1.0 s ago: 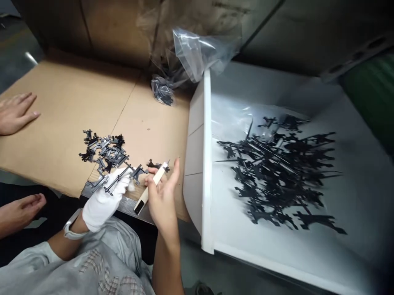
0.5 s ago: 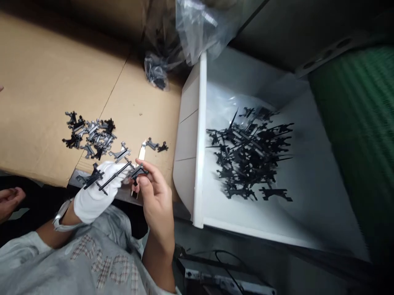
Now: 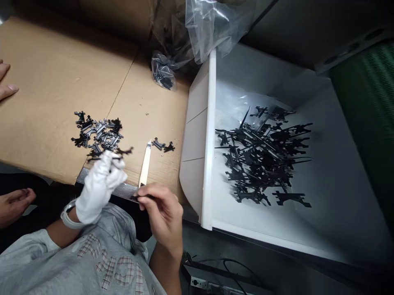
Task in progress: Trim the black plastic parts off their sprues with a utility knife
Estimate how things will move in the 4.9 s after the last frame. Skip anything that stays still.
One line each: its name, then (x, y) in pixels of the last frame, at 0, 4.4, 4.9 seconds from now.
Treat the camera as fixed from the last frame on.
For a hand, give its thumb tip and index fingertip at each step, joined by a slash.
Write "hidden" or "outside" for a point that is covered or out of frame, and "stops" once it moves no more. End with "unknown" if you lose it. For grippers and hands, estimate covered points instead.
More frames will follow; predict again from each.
small pale pink case: hidden (141, 268) (57, 287)
right hand: (139, 189)/(135, 194) (138, 263)/(139, 258) outside/(34, 287)

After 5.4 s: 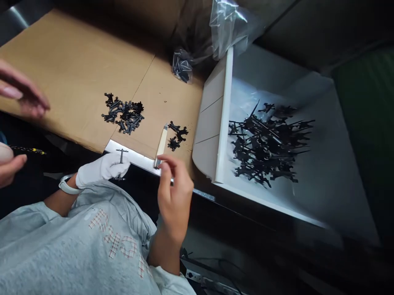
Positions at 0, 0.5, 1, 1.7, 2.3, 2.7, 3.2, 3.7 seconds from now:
cream utility knife: (161, 147) (170, 139) (177, 163) (169, 156) (164, 157) (166, 154) (165, 156) (167, 159)
black plastic sprue: hidden (133, 145) (147, 139) (141, 139) (139, 139) (139, 140) (136, 139) (139, 136)
right hand: (149, 163)/(144, 158) (170, 148)/(165, 140) (169, 156)/(157, 156) (169, 147)/(156, 141) (164, 146)/(153, 144) (166, 142)/(156, 140) (166, 146)/(155, 144) (156, 151)/(158, 144)

